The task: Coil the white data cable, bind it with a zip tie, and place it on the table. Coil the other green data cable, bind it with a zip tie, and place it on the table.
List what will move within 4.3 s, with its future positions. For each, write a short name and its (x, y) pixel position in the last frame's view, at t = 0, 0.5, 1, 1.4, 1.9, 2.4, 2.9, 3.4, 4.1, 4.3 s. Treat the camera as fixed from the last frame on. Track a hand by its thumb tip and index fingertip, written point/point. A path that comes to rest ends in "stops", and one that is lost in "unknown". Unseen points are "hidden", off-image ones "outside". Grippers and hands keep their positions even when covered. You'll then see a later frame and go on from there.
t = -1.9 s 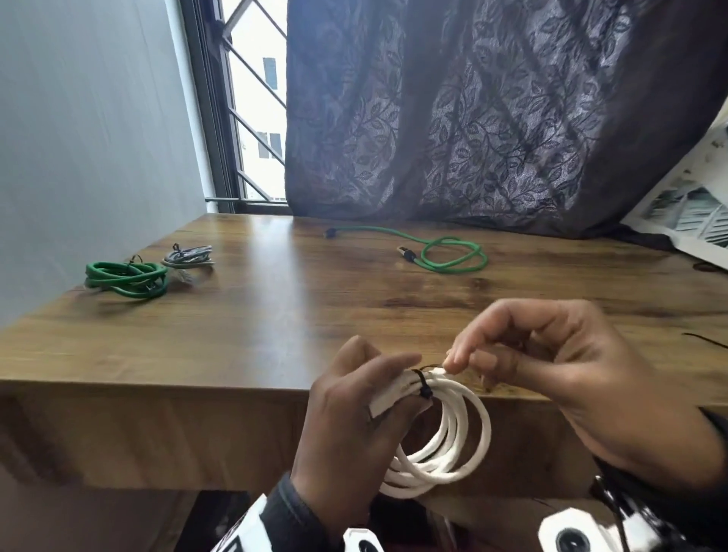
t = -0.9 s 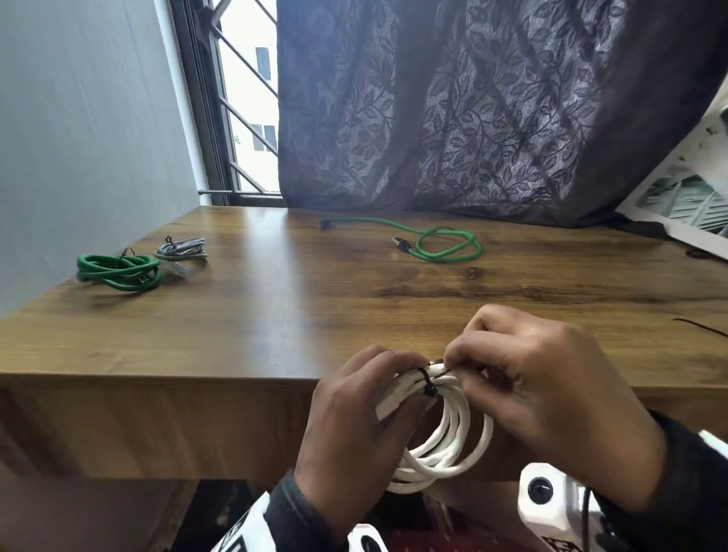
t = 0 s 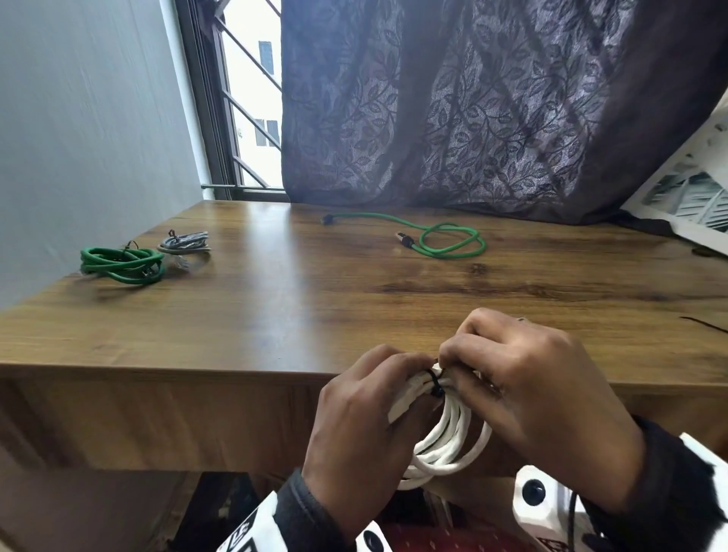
white data cable: (444, 427) (431, 424) (425, 422) (422, 435) (354, 432) (144, 390) (37, 228) (133, 226) (156, 247) (163, 253)
black zip tie: (437, 385) (427, 379) (424, 382) (424, 385) (384, 375) (272, 327) (222, 249) (215, 247) hidden hidden
left hand: (442, 392)/(445, 360) (432, 387)/(435, 358) (428, 390)/(430, 361) (427, 391)/(432, 364) (388, 386)/(387, 356) (276, 345)/(264, 330) (206, 240)/(211, 254) (175, 264)/(176, 240) (301, 216)/(311, 213) (345, 221)/(354, 220)
right hand: (450, 366)/(444, 376) (441, 368)/(437, 375) (442, 366)/(431, 369) (443, 369)/(432, 375) (401, 357)/(394, 369) (336, 366)/(334, 321) (246, 245)/(240, 254) (250, 244)/(252, 247) (464, 254)/(458, 241) (460, 267)/(457, 261)

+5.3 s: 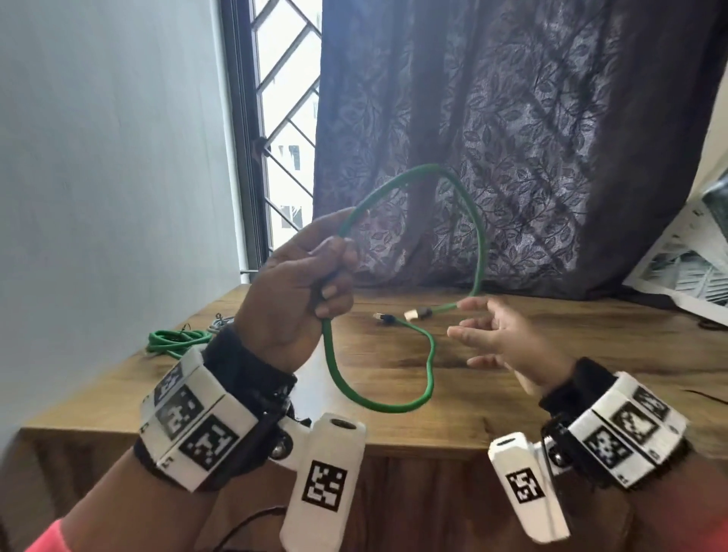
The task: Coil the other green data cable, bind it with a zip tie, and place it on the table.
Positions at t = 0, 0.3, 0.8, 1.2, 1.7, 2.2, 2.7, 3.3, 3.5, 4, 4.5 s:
green data cable: (398, 296) (374, 308) (375, 321) (402, 373) (415, 306) (501, 373) (451, 427) (470, 373) (473, 361) (472, 385) (456, 438)
left hand: (345, 247)/(365, 213) (323, 259)/(342, 223) (294, 261)/(308, 227) (353, 317)/(326, 261) (321, 310)/(334, 330) (428, 481)/(445, 415) (425, 428)/(382, 438) (394, 450)/(417, 444) (387, 459)/(400, 463) (440, 534)/(444, 489) (401, 429)/(382, 444)
right hand: (447, 330)/(456, 306) (446, 353)/(458, 283) (465, 332)/(424, 361) (465, 294)/(443, 315) (473, 321)/(471, 349) (527, 297)/(525, 291) (418, 465)/(430, 461) (501, 334)/(496, 336) (511, 321)/(499, 321) (480, 360)/(459, 373) (413, 474)/(454, 481)

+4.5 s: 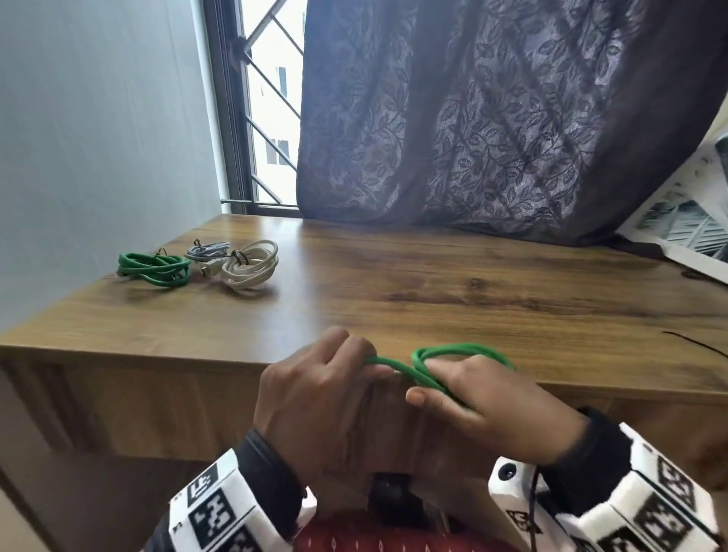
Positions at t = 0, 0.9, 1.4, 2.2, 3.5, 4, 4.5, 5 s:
green data cable: (444, 364) (484, 319) (447, 344) (468, 338) (408, 388) (415, 396) (421, 395) (423, 362)
left hand: (391, 353)/(369, 368) (397, 463)/(416, 394) (391, 358)/(367, 368) (420, 463)/(433, 427) (408, 377)/(392, 342) (409, 356)/(402, 364) (403, 362)/(414, 381) (393, 341)/(414, 343)
right hand: (400, 396)/(438, 404) (519, 276)/(499, 297) (415, 375)/(418, 385) (483, 288)/(468, 318) (417, 387)/(394, 349) (418, 365)/(397, 344) (418, 368)/(410, 337) (475, 349)/(440, 359)

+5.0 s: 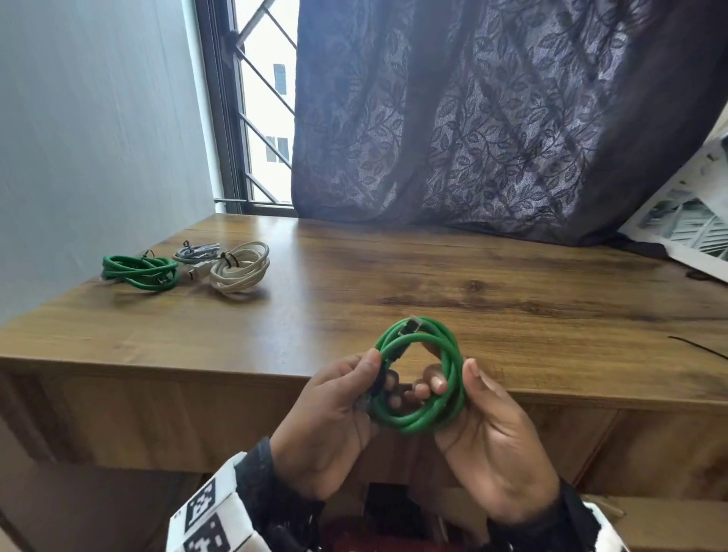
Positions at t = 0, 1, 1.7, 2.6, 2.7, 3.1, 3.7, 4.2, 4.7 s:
green data cable: (416, 374) (442, 344) (486, 349) (411, 338) (405, 337) (403, 338) (411, 345) (412, 343) (422, 353)
black zip tie: (698, 345) (698, 345) outside (443, 346) (432, 354) (409, 339) (419, 351) (428, 359) (424, 364)
left hand: (384, 353)/(407, 353) (431, 331)/(431, 345) (483, 360)/(471, 352) (396, 327)/(406, 334) (391, 325)/(403, 335) (408, 335)/(413, 347) (405, 337)/(418, 336) (400, 336)/(411, 337) (412, 346)/(420, 344)
right hand: (471, 363)/(434, 371) (700, 404)/(698, 402) outside (431, 345)/(431, 325) (415, 347)/(417, 338) (407, 339)/(400, 335) (426, 357)/(421, 343) (436, 368)/(433, 374) (427, 361)/(422, 369)

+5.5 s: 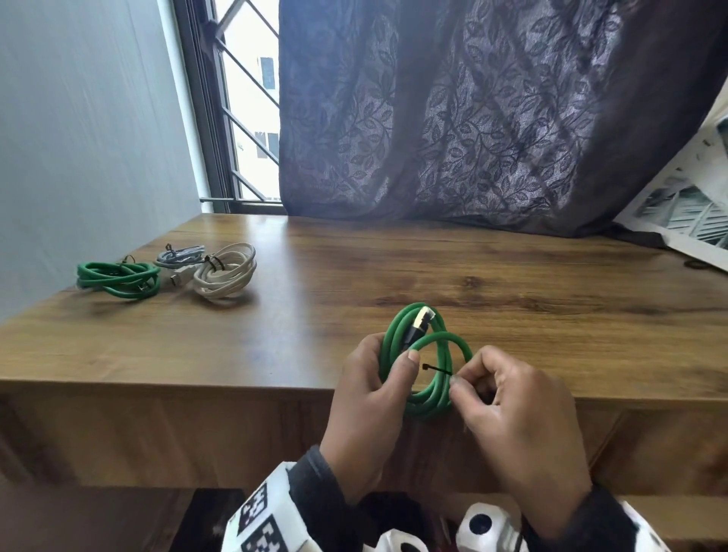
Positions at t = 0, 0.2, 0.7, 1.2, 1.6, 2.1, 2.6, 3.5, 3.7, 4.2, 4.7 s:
green data cable: (423, 359) (439, 354) (444, 350) (442, 358) (437, 366) (447, 380) (438, 369) (443, 368) (453, 372) (467, 385) (478, 404)
black zip tie: (438, 369) (450, 372) (435, 357) (416, 340) (446, 388) (453, 368) (445, 349) (452, 349) (461, 354) (472, 369) (485, 414)
left hand: (422, 351)/(421, 340) (446, 374)/(445, 347) (446, 371)/(377, 295) (457, 383)/(430, 348) (447, 375)/(430, 339) (464, 393)/(449, 350) (469, 390)/(452, 339) (462, 392)/(457, 339) (468, 402)/(472, 348) (481, 419)/(483, 373) (492, 452)/(476, 409)
right hand: (441, 382)/(453, 397) (433, 369)/(443, 388) (430, 376)/(428, 397) (434, 390)/(431, 409) (454, 402)/(458, 403) (481, 380)/(465, 361) (445, 362)/(448, 359) (445, 367)/(457, 358) (449, 369)/(460, 353) (457, 370)/(473, 380) (512, 295)/(532, 312)

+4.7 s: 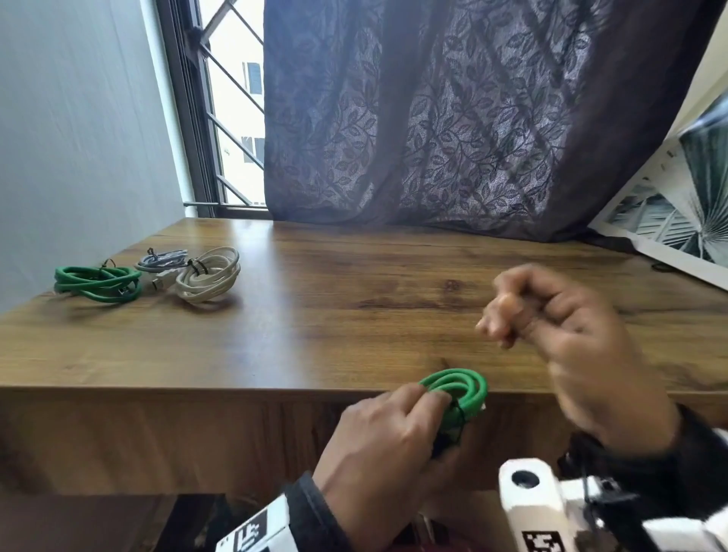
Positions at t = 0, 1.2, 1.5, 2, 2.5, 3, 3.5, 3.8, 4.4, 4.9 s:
green data cable: (453, 401) (446, 425) (440, 433) (436, 429) (400, 427) (397, 443) (399, 443) (387, 435) (375, 439) (307, 418)
black zip tie: (460, 410) (451, 424) (447, 418) (442, 408) (413, 393) (403, 384) (420, 364) (412, 364) (401, 374) (300, 349)
left hand: (465, 445)/(451, 406) (443, 457)/(441, 417) (441, 453)/(443, 416) (444, 455)/(442, 409) (422, 416)/(417, 401) (417, 427)/(419, 404) (427, 425)/(415, 383) (411, 400)/(402, 375) (397, 406)/(392, 378) (325, 376)/(307, 366)
right hand: (482, 296)/(500, 311) (457, 343)/(459, 363) (431, 409)/(431, 410) (429, 390)/(437, 410) (423, 406)/(428, 421) (403, 397)/(399, 382) (402, 375)/(408, 374) (400, 373)/(410, 389) (378, 379)/(394, 388) (315, 412)/(315, 358)

